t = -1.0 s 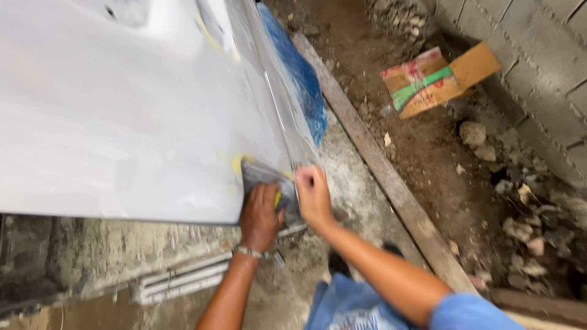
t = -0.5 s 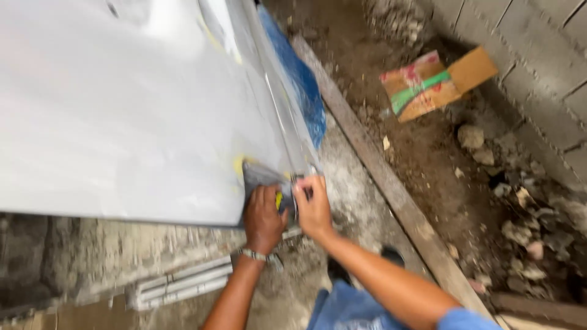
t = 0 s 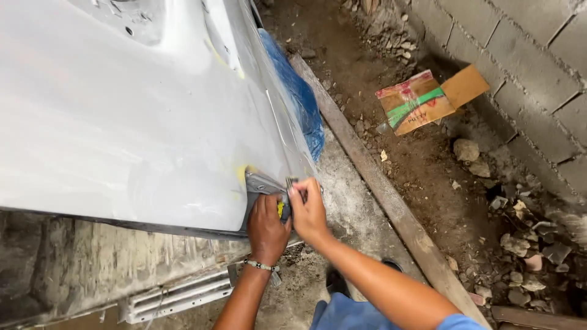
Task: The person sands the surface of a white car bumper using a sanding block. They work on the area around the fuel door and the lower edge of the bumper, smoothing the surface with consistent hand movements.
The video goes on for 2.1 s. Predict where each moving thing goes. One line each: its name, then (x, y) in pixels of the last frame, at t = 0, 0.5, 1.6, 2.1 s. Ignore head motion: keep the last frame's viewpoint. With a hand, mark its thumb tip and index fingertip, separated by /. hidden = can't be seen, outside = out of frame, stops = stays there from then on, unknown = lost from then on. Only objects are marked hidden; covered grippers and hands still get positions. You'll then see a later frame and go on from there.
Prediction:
small dark sanding block: (294, 187) (271, 167) (244, 178) (245, 190)
left hand: (291, 212)/(279, 192) (283, 211)/(271, 191) (276, 202)/(265, 176) (274, 202)/(266, 185)
right hand: (293, 176)/(296, 176) (270, 163)/(274, 161) (245, 176)/(251, 174) (244, 195)/(247, 185)

